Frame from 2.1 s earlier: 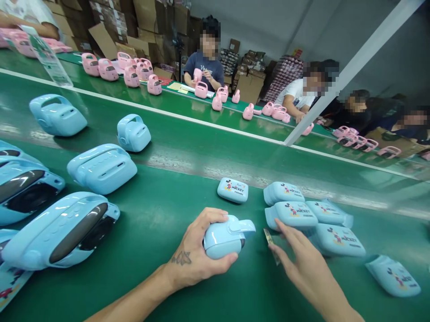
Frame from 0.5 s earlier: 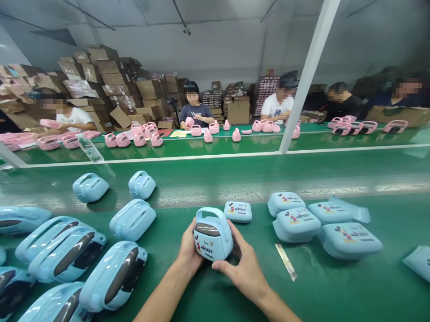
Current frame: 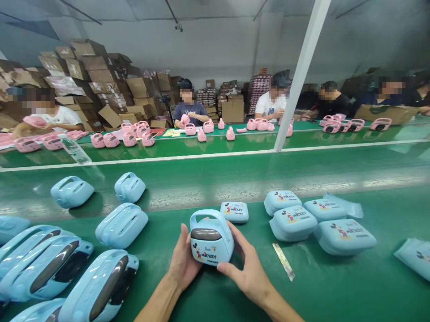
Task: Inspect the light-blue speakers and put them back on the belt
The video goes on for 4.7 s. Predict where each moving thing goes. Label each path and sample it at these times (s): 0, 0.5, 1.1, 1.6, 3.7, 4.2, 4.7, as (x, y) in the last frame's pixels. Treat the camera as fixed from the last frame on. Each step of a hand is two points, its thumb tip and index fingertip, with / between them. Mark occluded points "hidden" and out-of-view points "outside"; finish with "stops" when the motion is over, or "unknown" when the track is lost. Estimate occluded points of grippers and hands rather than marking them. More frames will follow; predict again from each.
light-blue speaker with handle: (211, 239) (225, 252) (220, 248) (214, 248) (191, 181) stops
light-blue speaker with handle: (101, 286) (101, 286) (101, 286) (101, 286) (100, 281) (212, 251) (199, 237)
left hand: (197, 227)/(210, 225) (231, 271)/(221, 231) (230, 268)/(224, 236) (207, 229)/(217, 235) (199, 233)/(210, 230) (199, 228)/(218, 228) (188, 225)/(198, 222)
right hand: (219, 266)/(223, 222) (249, 225)/(226, 231) (247, 225)/(226, 232) (234, 231)/(225, 220) (127, 256)/(128, 253) (247, 250)/(241, 240) (269, 251)/(256, 241)

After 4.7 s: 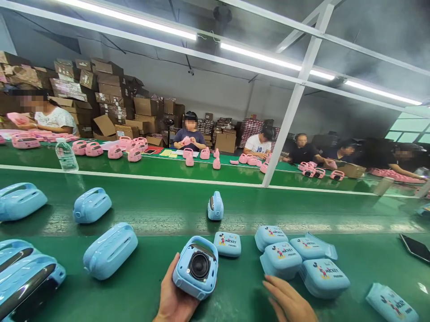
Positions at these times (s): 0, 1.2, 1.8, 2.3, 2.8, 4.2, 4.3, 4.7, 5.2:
light-blue speaker with handle: (196, 268) (198, 267) (201, 275) (206, 277) (207, 279) (210, 288) stops
light-blue Mickey cover panel: (228, 241) (227, 235) (217, 275) (215, 279) (211, 278) (217, 293) (217, 293) (220, 295) (216, 298)
left hand: (186, 254)/(195, 252) (188, 254)/(201, 249) (197, 275)/(199, 250) (197, 271)/(196, 253) (199, 267)/(205, 258) (211, 284)/(207, 259) (213, 285)/(208, 258) (217, 281)/(206, 258) (218, 276)/(206, 259)
right hand: (263, 292)/(250, 279) (223, 247)/(223, 228) (215, 311)/(218, 260) (208, 309)/(216, 260) (214, 310)/(214, 265) outside/(214, 269) outside/(215, 270) outside/(216, 271) outside/(214, 267)

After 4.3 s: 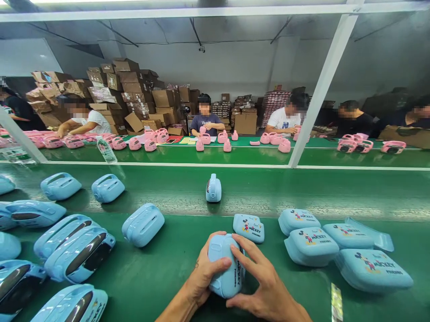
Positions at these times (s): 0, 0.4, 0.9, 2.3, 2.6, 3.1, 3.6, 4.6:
light-blue speaker with handle: (226, 265) (226, 265) (223, 267) (231, 252) (230, 249) (232, 249) (234, 246) (226, 263)
light-blue Mickey cover panel: (235, 267) (237, 269) (233, 271) (229, 269) (228, 266) (230, 263) (233, 256) (237, 267)
left hand: (228, 261)/(224, 236) (231, 259)/(223, 236) (232, 255)/(222, 237) (232, 264)/(224, 235) (226, 259)/(224, 235) (227, 253)/(225, 234) (229, 259)/(226, 234) (228, 243)/(233, 250)
right hand: (227, 308)/(230, 248) (231, 309)/(231, 249) (222, 312)/(229, 245) (237, 267)/(243, 231) (234, 273)/(235, 234) (239, 265)/(237, 232) (247, 253)/(238, 234) (240, 296)/(229, 248)

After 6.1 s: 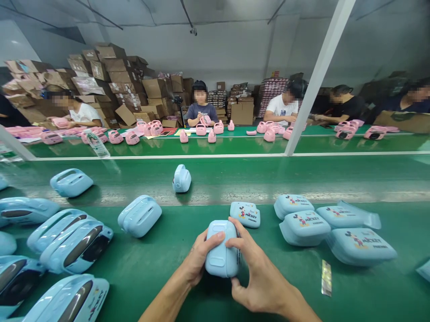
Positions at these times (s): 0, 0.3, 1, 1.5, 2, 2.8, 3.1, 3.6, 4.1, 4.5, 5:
light-blue Mickey cover panel: (235, 251) (235, 252) (237, 255) (239, 257) (233, 252) (234, 253) (235, 255) (237, 258) (236, 260) (235, 258) (236, 251)
left hand: (226, 233)/(229, 231) (226, 233)/(230, 231) (229, 235)/(231, 232) (229, 236)/(232, 234) (222, 231)/(230, 232) (223, 236)/(224, 223) (227, 242)/(223, 223) (230, 245)/(224, 226) (231, 245)/(230, 230) (230, 241)/(229, 228) (227, 234)/(226, 226)
right hand: (242, 282)/(225, 246) (238, 281)/(226, 251) (242, 284)/(228, 252) (246, 283)/(229, 253) (235, 283)/(231, 231) (237, 279)/(228, 232) (240, 280)/(227, 234) (242, 283)/(226, 236) (237, 290)/(226, 236) (232, 291)/(225, 233) (227, 269)/(227, 226)

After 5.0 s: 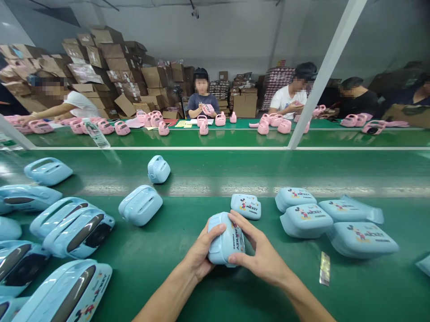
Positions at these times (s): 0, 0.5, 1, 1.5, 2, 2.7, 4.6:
light-blue speaker with handle: (224, 239) (225, 241) (221, 220) (226, 227) (227, 228) (223, 233) (232, 229)
light-blue Mickey cover panel: (236, 241) (236, 242) (218, 219) (224, 242) (223, 241) (222, 247) (244, 244)
left hand: (227, 224)/(226, 217) (231, 231)/(226, 217) (213, 219)/(213, 210) (224, 232)/(218, 208) (218, 226)/(222, 212) (208, 215)/(219, 213) (238, 240)/(220, 212)
right hand: (227, 258)/(227, 216) (227, 262)/(227, 220) (240, 227)/(240, 209) (236, 244)/(237, 213) (230, 244)/(236, 216) (227, 250)/(231, 215) unknown

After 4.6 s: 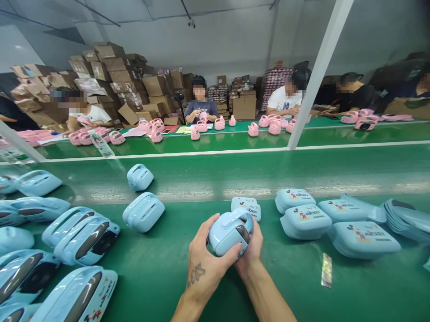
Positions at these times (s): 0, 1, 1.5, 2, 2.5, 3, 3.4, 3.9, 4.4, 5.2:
light-blue speaker with handle: (230, 233) (211, 229) (219, 234) (224, 243) (224, 237) (219, 241) (230, 237) (228, 251) (230, 249) (235, 249)
light-blue Mickey cover panel: (243, 248) (204, 237) (216, 246) (214, 247) (213, 249) (212, 251) (224, 249) hidden hidden (248, 262)
left hand: (237, 244)/(219, 217) (199, 216)/(206, 219) (207, 233)/(209, 214) (209, 222)/(219, 227) (211, 224)/(218, 224) (209, 226)/(205, 220) (222, 230)/(218, 213) (230, 273)/(226, 233) (231, 273)/(225, 232) (241, 266)/(221, 229)

